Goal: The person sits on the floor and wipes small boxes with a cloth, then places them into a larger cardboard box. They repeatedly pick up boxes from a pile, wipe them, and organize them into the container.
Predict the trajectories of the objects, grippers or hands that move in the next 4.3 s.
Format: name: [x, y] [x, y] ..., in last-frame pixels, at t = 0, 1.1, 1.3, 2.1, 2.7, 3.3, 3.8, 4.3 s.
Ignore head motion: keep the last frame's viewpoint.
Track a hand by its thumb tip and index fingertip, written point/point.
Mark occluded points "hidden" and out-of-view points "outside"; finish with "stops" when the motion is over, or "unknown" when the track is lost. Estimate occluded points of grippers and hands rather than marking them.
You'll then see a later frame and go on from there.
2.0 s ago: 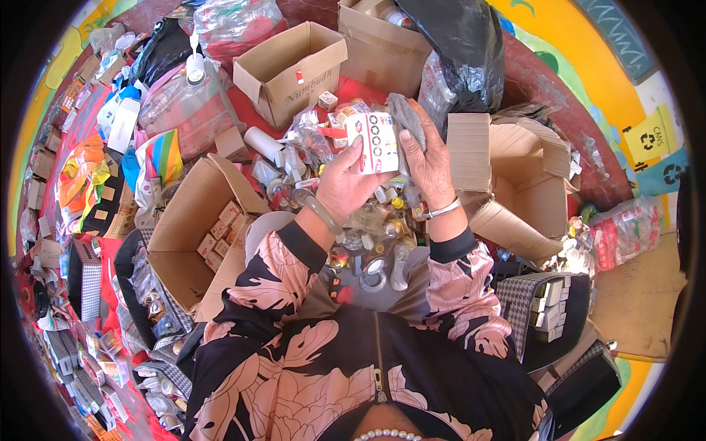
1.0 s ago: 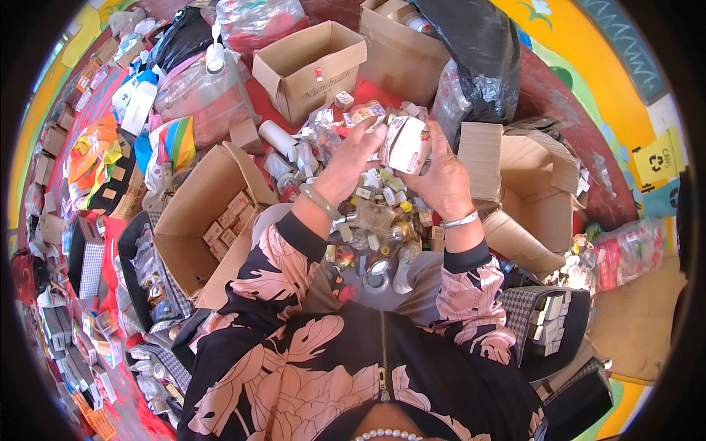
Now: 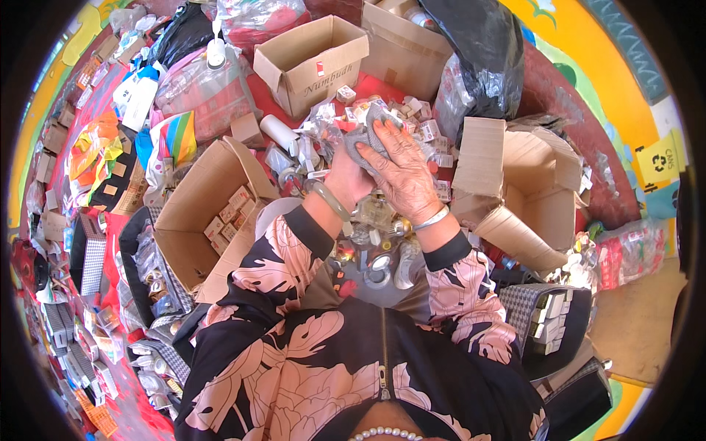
small white printed box: [360, 135] [371, 120] [395, 138] [383, 131] [420, 171] [185, 156] [229, 227] [253, 262]
gray cloth: [370, 138] [367, 178] [484, 159] [452, 146] [461, 143] [438, 166] [425, 187] [418, 198]
left hand: [361, 127]/[382, 122] [336, 110]/[375, 105] [364, 116]/[404, 115] [362, 128]/[394, 113] [410, 206]/[422, 135] [185, 157]/[188, 132] [230, 236]/[218, 224] [252, 274]/[243, 263]
right hand: [376, 170]/[363, 145] [390, 198]/[370, 189] [498, 155]/[497, 123] [497, 137]/[496, 116] [475, 139]/[469, 132] [455, 146]/[448, 145] [431, 163]/[425, 167] [419, 175]/[417, 177]

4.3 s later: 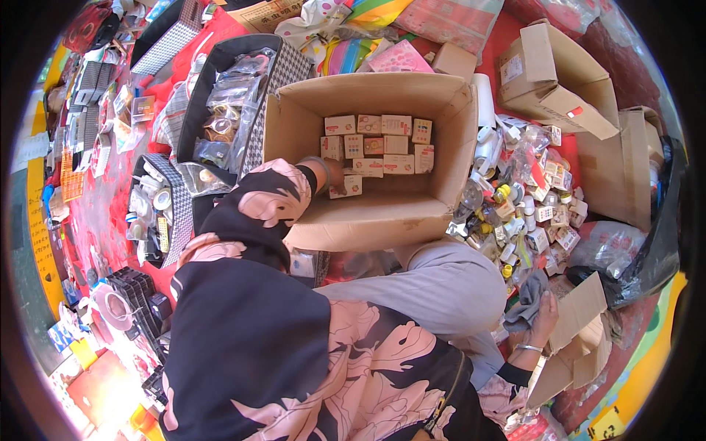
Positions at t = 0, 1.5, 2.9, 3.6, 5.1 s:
gray cloth: [527, 302] [519, 296] [521, 343] [495, 386] hidden
left hand: [338, 201]/[334, 176] [338, 188]/[336, 183] [347, 151]/[346, 150] [557, 319]/[540, 313] [571, 306]/[551, 323]
right hand: [547, 292]/[543, 287] [535, 287]/[533, 280] [548, 342]/[545, 327] [516, 386]/[526, 376] [515, 271]/[520, 273]

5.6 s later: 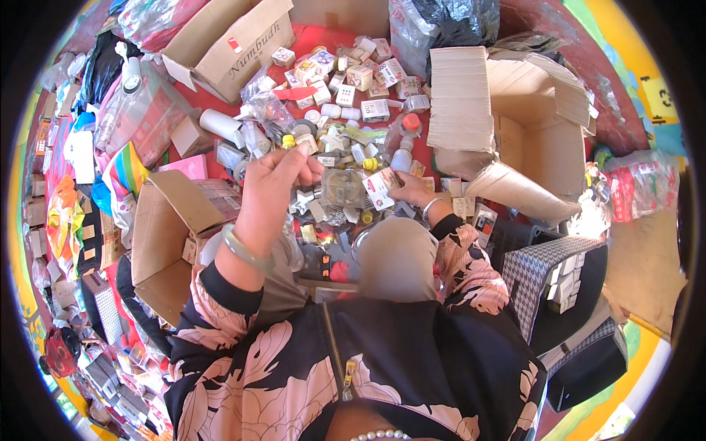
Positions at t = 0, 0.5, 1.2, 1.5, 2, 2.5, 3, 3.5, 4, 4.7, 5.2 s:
gray cloth: [406, 206] [396, 218] [275, 164] [290, 168] [360, 147] [293, 183] [384, 138] [351, 158] [304, 186] [333, 128] [275, 165]
small white printed box: [382, 187] [347, 157] [284, 155] [287, 154] [338, 177] [300, 168] [341, 194] [349, 224] [303, 151] [265, 143] [262, 123]
left hand: [301, 147]/[306, 174] [328, 174]/[345, 115] [267, 138]/[295, 116] [262, 130]/[309, 106] [339, 185]/[338, 138] [302, 149]/[307, 114] [319, 163]/[346, 142] [334, 203]/[355, 186] [280, 146]/[307, 125] [215, 137]/[259, 98] [253, 130]/[283, 110]
right hand: [390, 192]/[394, 170] [377, 184]/[364, 115] [278, 173]/[273, 126] [297, 202]/[279, 134] [340, 126]/[367, 99] [302, 192]/[279, 159] [394, 106]/[377, 99] [340, 142]/[335, 127] [302, 159]/[306, 109] [339, 124]/[335, 107] [282, 166]/[276, 114]

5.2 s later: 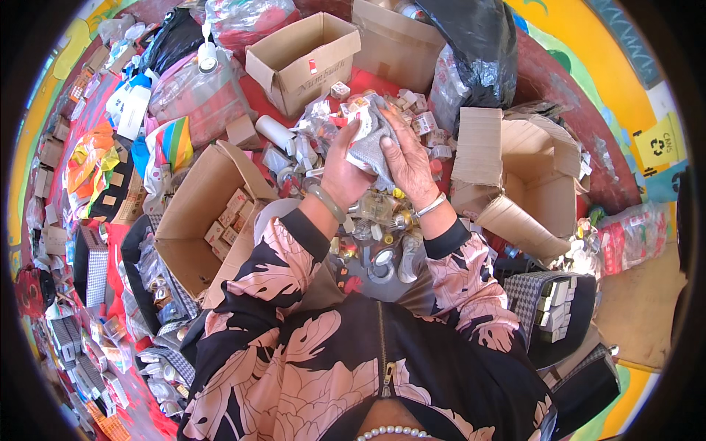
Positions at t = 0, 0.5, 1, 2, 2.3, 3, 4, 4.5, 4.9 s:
gray cloth: [373, 143] [371, 155] [427, 142] [432, 136] [391, 156] [453, 128] [467, 128] [412, 122] [362, 157]
small white printed box: [360, 119] [364, 128] [369, 136] [389, 125] [390, 131] [390, 143] [386, 132] [385, 135] [366, 115]
left hand: [352, 122]/[376, 116] [360, 126]/[385, 127] [346, 119]/[376, 116] [354, 113]/[393, 109] [364, 122]/[399, 124] [372, 123]/[398, 127] [345, 113]/[389, 113] [351, 116]/[388, 115] [344, 121]/[381, 118]
right hand: [380, 143]/[381, 112] [375, 168]/[374, 137] [451, 123]/[438, 99] [450, 125]/[440, 118] [391, 171]/[402, 119] [470, 116]/[471, 106] [487, 120]/[476, 110] [419, 129]/[422, 112] [381, 162]/[358, 143]

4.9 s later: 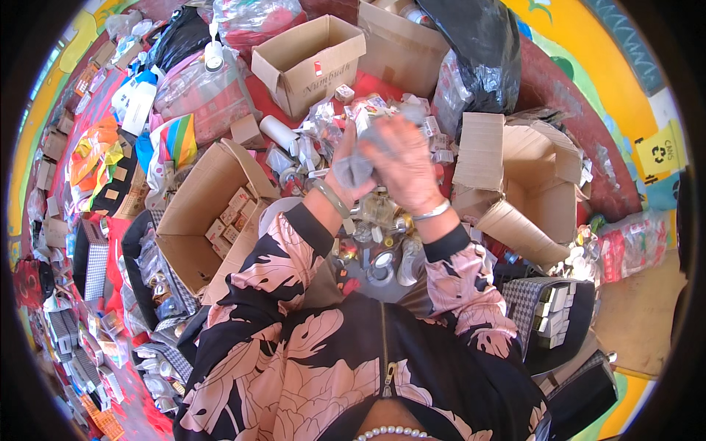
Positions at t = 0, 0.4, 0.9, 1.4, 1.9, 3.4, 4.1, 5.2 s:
gray cloth: [364, 158] [385, 154] [420, 206] [366, 199] [410, 201] [406, 226] [432, 187] [418, 169]
small white printed box: [370, 117] [364, 120] [403, 136] [349, 145] [213, 200] hidden hidden hidden
left hand: [348, 122]/[384, 120] [336, 113]/[371, 107] [401, 160]/[387, 102] [339, 169]/[331, 133] [214, 213]/[202, 201] [289, 221]/[288, 216] [291, 174]/[292, 165] [380, 242]/[376, 231]
right hand: [383, 163]/[361, 143] [401, 163]/[379, 140] [423, 174]/[420, 119] [359, 189]/[386, 110] [406, 171]/[409, 143] [403, 199]/[402, 187] [429, 166]/[425, 160] [411, 146]/[421, 139]

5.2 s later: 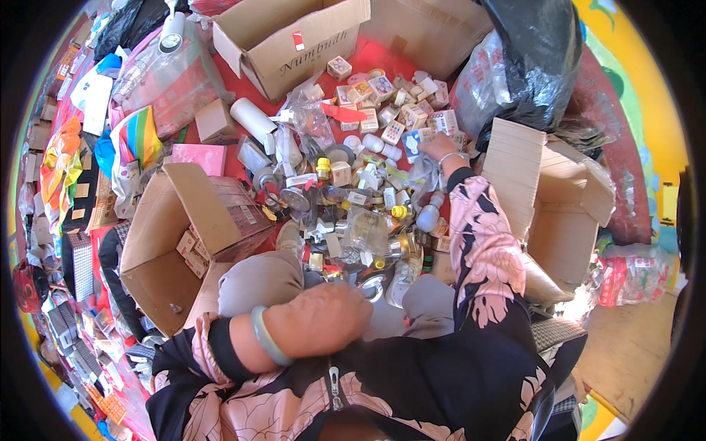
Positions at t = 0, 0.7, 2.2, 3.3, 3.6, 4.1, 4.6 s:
gray cloth: [426, 176] [435, 345] [381, 319] [388, 306] [386, 305] [378, 305] [375, 304]
small blue and white box: [416, 143] [440, 282] [407, 260] [383, 257] [393, 264] [388, 262] [396, 258]
left hand: [361, 328]/[357, 312] [351, 275]/[378, 208] [362, 269]/[374, 225] [336, 234]/[360, 211] [352, 279]/[369, 227] [358, 273]/[366, 237] [364, 271]/[379, 225]
right hand: [420, 147]/[434, 137] [489, 290]/[441, 268] [423, 283]/[426, 235] [443, 282]/[415, 226] [449, 264]/[411, 225] [429, 264]/[394, 242] [425, 263]/[408, 236]

